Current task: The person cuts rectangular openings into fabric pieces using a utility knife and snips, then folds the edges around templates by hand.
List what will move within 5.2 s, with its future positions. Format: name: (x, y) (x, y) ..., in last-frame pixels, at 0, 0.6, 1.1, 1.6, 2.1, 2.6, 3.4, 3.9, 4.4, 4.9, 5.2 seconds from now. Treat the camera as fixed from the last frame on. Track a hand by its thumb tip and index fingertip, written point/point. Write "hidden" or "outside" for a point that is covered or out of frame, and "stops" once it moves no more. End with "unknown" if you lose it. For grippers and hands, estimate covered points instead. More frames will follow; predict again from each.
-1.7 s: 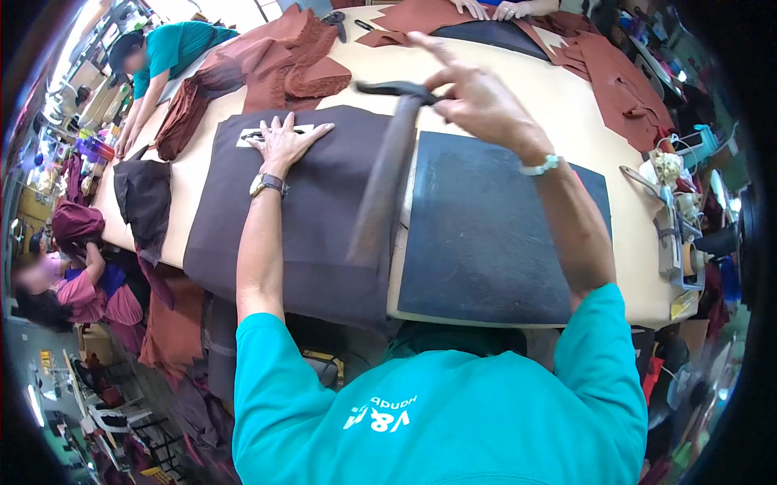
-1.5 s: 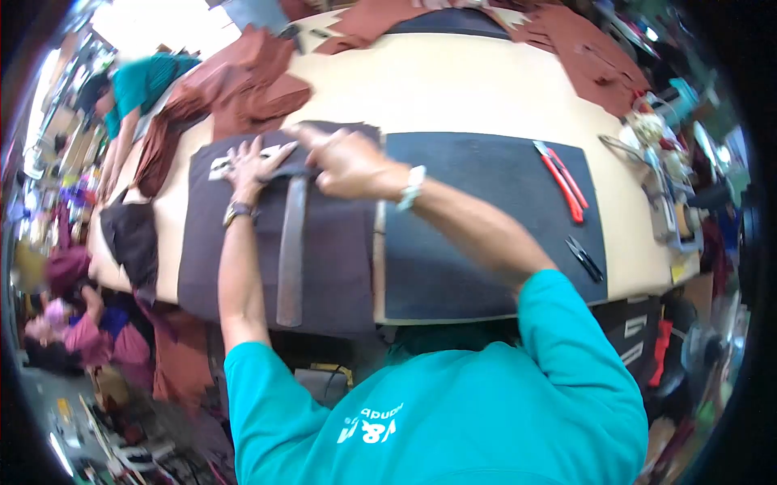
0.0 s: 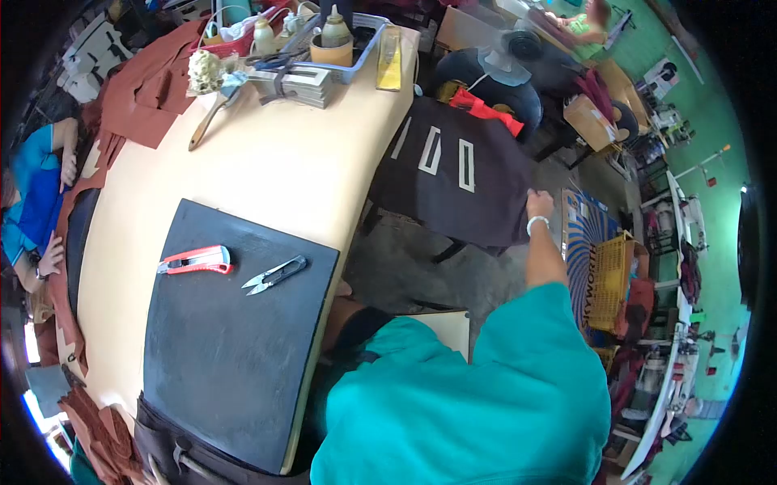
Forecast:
dark brown fabric piece with white rectangular templates: (467, 176) (207, 388) (253, 390) (248, 400) (244, 403) outside (253, 412) (254, 389) (250, 374) (240, 375) (248, 384)
red utility knife: (198, 261) (198, 261) (198, 261) (198, 261) (198, 261) (198, 261) (198, 261) (198, 261) (198, 261) (180, 261) (194, 344)
left hand: (139, 420)/(124, 420) (206, 417)/(209, 375) (205, 425)/(202, 391) (209, 416)/(212, 406) (183, 440)/(204, 439) outside (218, 396)/(183, 384) (280, 396)/(225, 402) (267, 382)/(226, 389) (230, 388)/(185, 399) (234, 388)/(179, 404)
right hand: (531, 186)/(536, 188) (246, 454)/(247, 443) (189, 383)/(180, 356) (213, 413)/(195, 372) (209, 400)/(214, 396) outside/(227, 480) (231, 372)/(193, 339) (296, 340)/(278, 342) (309, 290)/(296, 291) (192, 271)/(178, 249) (208, 355)/(184, 346)

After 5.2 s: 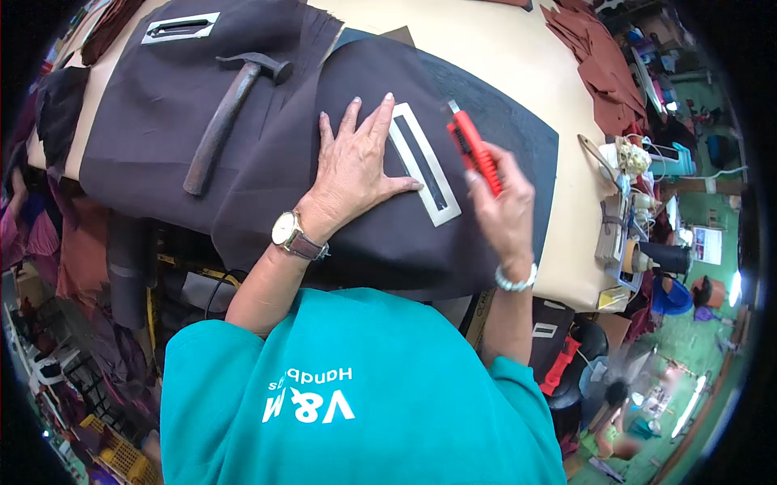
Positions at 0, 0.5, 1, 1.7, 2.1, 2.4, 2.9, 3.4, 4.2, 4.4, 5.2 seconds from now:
dark brown fabric piece with white rectangular templates: (382, 176) (382, 176) (382, 176) (382, 176) (382, 176) (382, 176) (382, 176) (382, 176) (386, 193) (378, 179) (381, 213)
red utility knife: (475, 148) (429, 158) (428, 157) (429, 131) (442, 161) (452, 189) (493, 232) (534, 145) (537, 162) stops
black thread snips: (522, 238) (522, 238) (522, 238) (522, 238) (522, 238) (522, 238) (522, 238) (522, 238) (531, 220) (452, 190) (450, 188)
left hand: (414, 185)/(388, 97) (414, 184)/(387, 97) (414, 184)/(387, 97) (411, 186)/(388, 117) (415, 186)/(389, 119) (415, 188)/(390, 120) (415, 188)/(395, 114) (355, 127)/(313, 59) (319, 122)/(290, 117) (338, 111)/(306, 122) (396, 155)/(384, 150)
right hand: (477, 173)/(487, 143) (441, 183)/(437, 142) (440, 183)/(436, 143) (447, 147)/(440, 134) (465, 186)/(451, 163) (473, 219)/(461, 186) (500, 240)/(498, 212) (544, 156)/(546, 159) (532, 209)/(529, 200) (460, 165)/(442, 152) (465, 171)/(449, 151)

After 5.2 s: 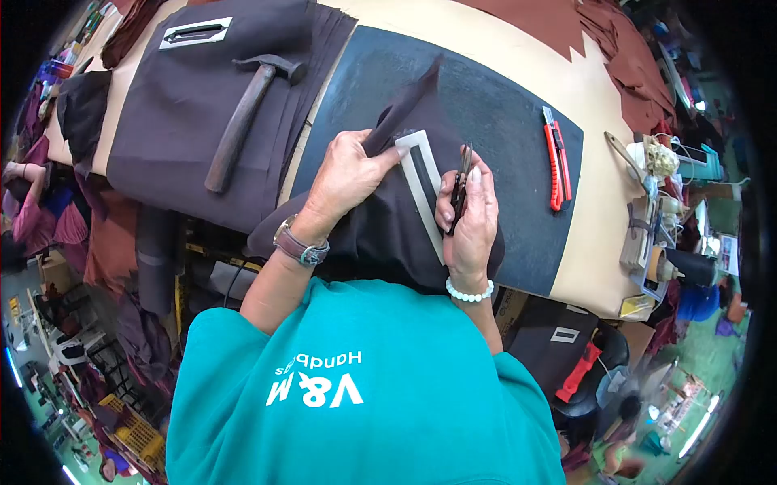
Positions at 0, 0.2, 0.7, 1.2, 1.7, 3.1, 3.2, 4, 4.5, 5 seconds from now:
dark brown fabric piece with white rectangular templates: (391, 212) (397, 204) (414, 203) (418, 207) (437, 187) (444, 189) (445, 188) (443, 202) (440, 196) (387, 175)
black thread snips: (460, 188) (458, 195) (468, 201) (465, 213) (474, 212) (499, 223) (532, 237) (563, 228) (572, 210) (544, 264)
left hand: (407, 154)/(397, 148) (412, 142)/(409, 139) (438, 154)/(443, 151) (444, 167)/(451, 165) (442, 161)/(446, 159) (454, 175)/(459, 168) (457, 172)/(463, 164) (481, 195)/(492, 175) (462, 174)/(463, 152) (392, 123)/(330, 13)
right hand: (477, 171)/(461, 150) (472, 177)/(457, 159) (475, 182)/(467, 184) (471, 193)/(469, 194) (474, 208)/(468, 212) (493, 214)/(494, 204) (495, 237)/(507, 205) (497, 194)/(511, 180) (506, 182)/(518, 152) (500, 242)/(505, 230)

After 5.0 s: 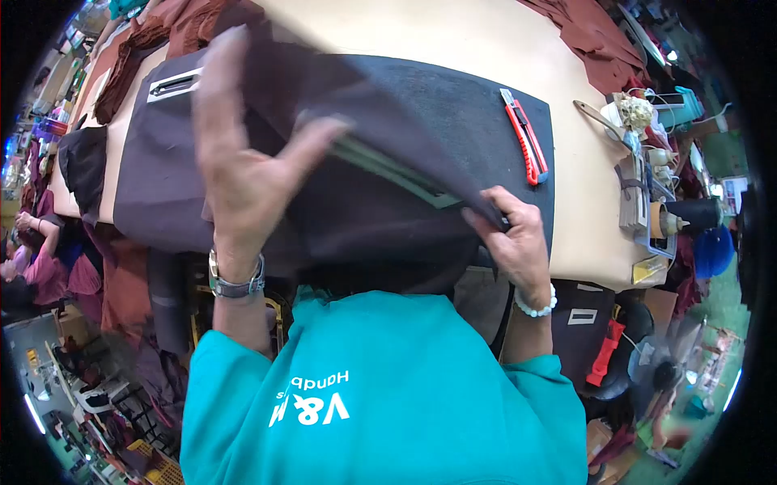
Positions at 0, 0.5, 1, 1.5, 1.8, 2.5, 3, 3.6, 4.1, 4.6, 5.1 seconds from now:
dark brown fabric piece with white rectangular templates: (358, 182) (396, 242) (76, 245) (399, 107) (400, 120) (399, 129) (386, 131) (385, 136) (407, 132) (421, 130) (422, 128)
black thread snips: (500, 218) (491, 209) (489, 214) (511, 203) (446, 181) (459, 201) (452, 202) (443, 194) (459, 205) (472, 209) (473, 206)
left hand: (328, 125)/(258, 51) (363, 208)/(384, 183) (45, 164)/(39, 153) (451, 125)/(463, 117) (416, 153)/(423, 144) (432, 166)/(439, 160) (430, 170)/(436, 166) (426, 165)/(432, 160) (440, 177)/(437, 162) (448, 181)/(452, 174) (452, 183)/(453, 172)
right hand: (472, 220)/(474, 207) (461, 216)/(465, 199) (465, 199)/(470, 190) (507, 205)/(497, 178) (449, 198)/(431, 184) (469, 187)/(467, 191) (460, 190)/(462, 196) (457, 191)/(459, 195) (471, 207)/(465, 213) (481, 206)/(477, 212) (480, 203)/(476, 211)

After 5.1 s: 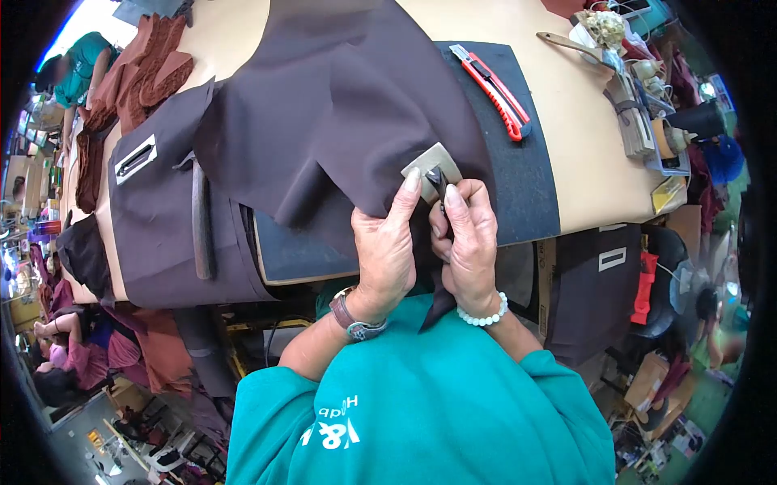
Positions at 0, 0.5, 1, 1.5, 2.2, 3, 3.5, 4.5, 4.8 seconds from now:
dark brown fabric piece with white rectangular templates: (358, 127) (345, 148) (308, 158) (296, 159) (299, 174) (287, 176) (311, 168) stops
black thread snips: (441, 196) (503, 167) hidden hidden hidden (512, 178) stops
left hand: (412, 177)/(410, 162) (329, 160)/(323, 140) (359, 188)/(356, 154) (358, 195)/(366, 173) (347, 187)/(356, 159) (326, 225)/(323, 202) (373, 213)/(377, 203) (349, 218)/(353, 205) (347, 219)/(357, 206)
right hand: (452, 187)/(452, 196) (505, 168)/(514, 153) (402, 188)/(391, 173) (391, 186)/(396, 174) (422, 190)/(423, 150) (419, 206)/(393, 180) (424, 210)/(409, 181) (442, 220)/(433, 204) (442, 212)/(441, 188)

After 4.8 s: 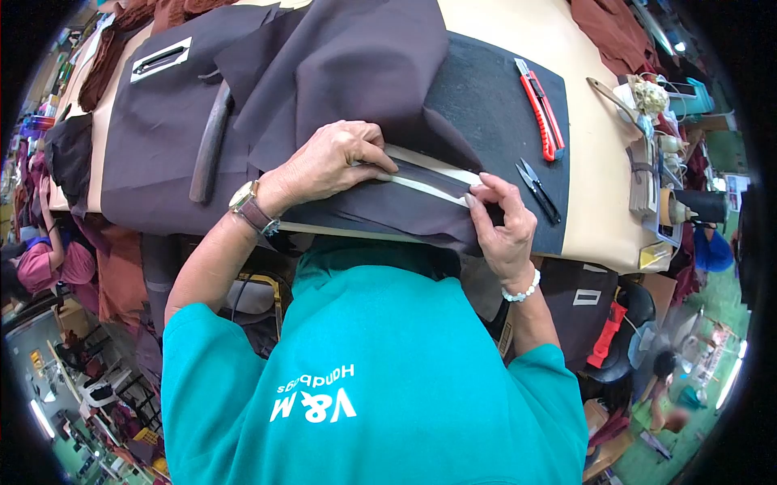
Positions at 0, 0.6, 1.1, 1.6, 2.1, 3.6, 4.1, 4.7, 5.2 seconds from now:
dark brown fabric piece with white rectangular templates: (358, 115) (358, 113) (357, 112) (351, 110) (336, 105) outside (381, 164) (362, 128) (373, 124)
left hand: (379, 179)/(393, 168) (378, 179)/(392, 168) (378, 177)/(387, 166) (368, 173)/(361, 155) (353, 171)/(342, 146) (256, 98)/(241, 78) (149, 228)/(149, 197) (287, 97)/(281, 81) (392, 108)/(381, 105)
right hand: (472, 200)/(481, 178) (442, 180)/(472, 134) (412, 169)/(448, 112) (384, 164)/(420, 99) (367, 167)/(402, 86) unknown

